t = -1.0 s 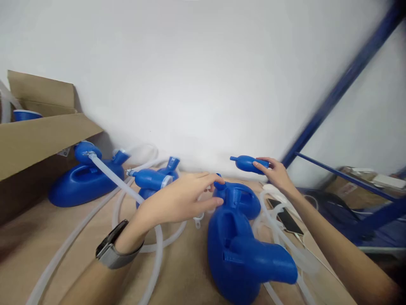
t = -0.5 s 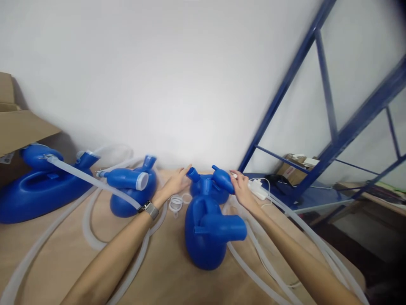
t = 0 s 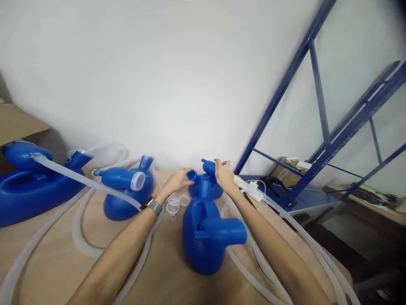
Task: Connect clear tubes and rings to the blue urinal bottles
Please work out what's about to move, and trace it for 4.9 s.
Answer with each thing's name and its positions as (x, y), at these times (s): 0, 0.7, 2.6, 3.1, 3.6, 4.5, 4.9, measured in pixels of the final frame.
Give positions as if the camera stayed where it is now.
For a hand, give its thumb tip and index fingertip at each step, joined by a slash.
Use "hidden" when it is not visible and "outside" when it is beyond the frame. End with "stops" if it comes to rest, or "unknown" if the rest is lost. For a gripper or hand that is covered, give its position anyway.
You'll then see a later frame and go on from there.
blue funnel spout: (210, 168) (201, 160) stops
blue urinal bottle: (128, 194) (128, 194) (128, 194) (128, 194) (132, 201) (148, 210) (143, 210)
translucent round lid: (138, 180) (138, 180) (138, 180) (143, 184) (147, 187) (176, 186) hidden
left hand: (194, 182)/(194, 169) (190, 177)/(188, 167) (193, 199)/(189, 196) (157, 175)/(157, 159) (141, 199)/(141, 171) (161, 198)/(149, 180) (156, 199)/(148, 181)
right hand: (217, 163)/(215, 160) (246, 277)/(233, 237) unknown

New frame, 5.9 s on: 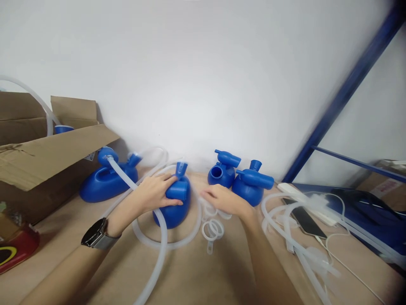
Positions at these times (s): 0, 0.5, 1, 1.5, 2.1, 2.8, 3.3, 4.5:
blue urinal bottle: (173, 202) (172, 203) (181, 204) (185, 204) (186, 204) (187, 206) (187, 207) (188, 210)
clear corrugated tube: (154, 245) (154, 245) (152, 246) (155, 245) (157, 244) (158, 244) (158, 243) (168, 245)
left hand: (181, 202)/(180, 178) (156, 191)/(157, 182) (168, 185)/(168, 182) (164, 180)/(164, 188) (179, 194)/(181, 185) (180, 200)/(170, 196) (181, 194)/(162, 194) (172, 210)/(179, 195)
right hand: (200, 192)/(211, 203) (192, 195)/(188, 179) (182, 200)/(185, 177) (189, 198)/(188, 178) (188, 199)/(189, 177) (190, 201)/(190, 180) (191, 198)/(193, 178) (204, 190)/(193, 178)

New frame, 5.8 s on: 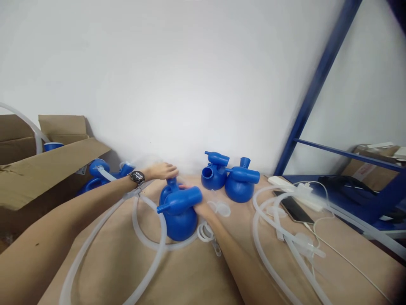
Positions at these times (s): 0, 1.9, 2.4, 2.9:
blue urinal bottle: (178, 213) (177, 218) (173, 225) (170, 235)
clear corrugated tube: (159, 247) (161, 253) (159, 256) (163, 258)
left hand: (178, 174)/(173, 174) (172, 173)/(158, 176) (182, 155)/(167, 162) (234, 195)/(226, 195)
right hand: (183, 189)/(177, 187) (178, 199)/(169, 198) (174, 198)/(165, 197) (221, 190)/(222, 194)

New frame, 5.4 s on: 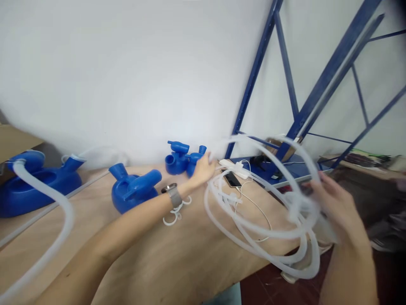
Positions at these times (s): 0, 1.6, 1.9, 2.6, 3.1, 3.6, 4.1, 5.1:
blue urinal bottle: (134, 192) (139, 179) (144, 174) stops
blue urinal bottle: (39, 188) (39, 188) (30, 190) (65, 217) (88, 220) (101, 228) (95, 230) hidden
clear corrugated tube: (279, 157) (208, 194) stops
clear corrugated tube: (41, 263) hidden outside (183, 215) (216, 231) stops
translucent round lid: hidden (20, 159) (13, 159) (14, 185) (26, 193) (34, 198) (39, 202) (158, 191)
right hand: (307, 177)/(311, 172) (138, 192)/(158, 176) (141, 182)/(159, 172) (123, 188)/(127, 185) (72, 195)/(90, 175) (60, 199)/(78, 180) (63, 199)/(81, 181) unknown

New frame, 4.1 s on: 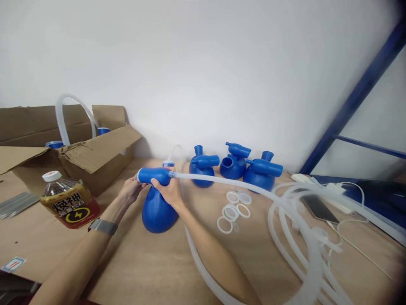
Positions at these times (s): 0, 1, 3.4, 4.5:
clear corrugated tube: (311, 284) (311, 284) (268, 263) (258, 248)
translucent round lid: (138, 176) (216, 194) stops
white plastic ring: (140, 175) hidden hidden (203, 200)
left hand: (150, 178)/(144, 177) (184, 163)/(183, 160) (166, 175)/(158, 171) (168, 178)/(162, 175)

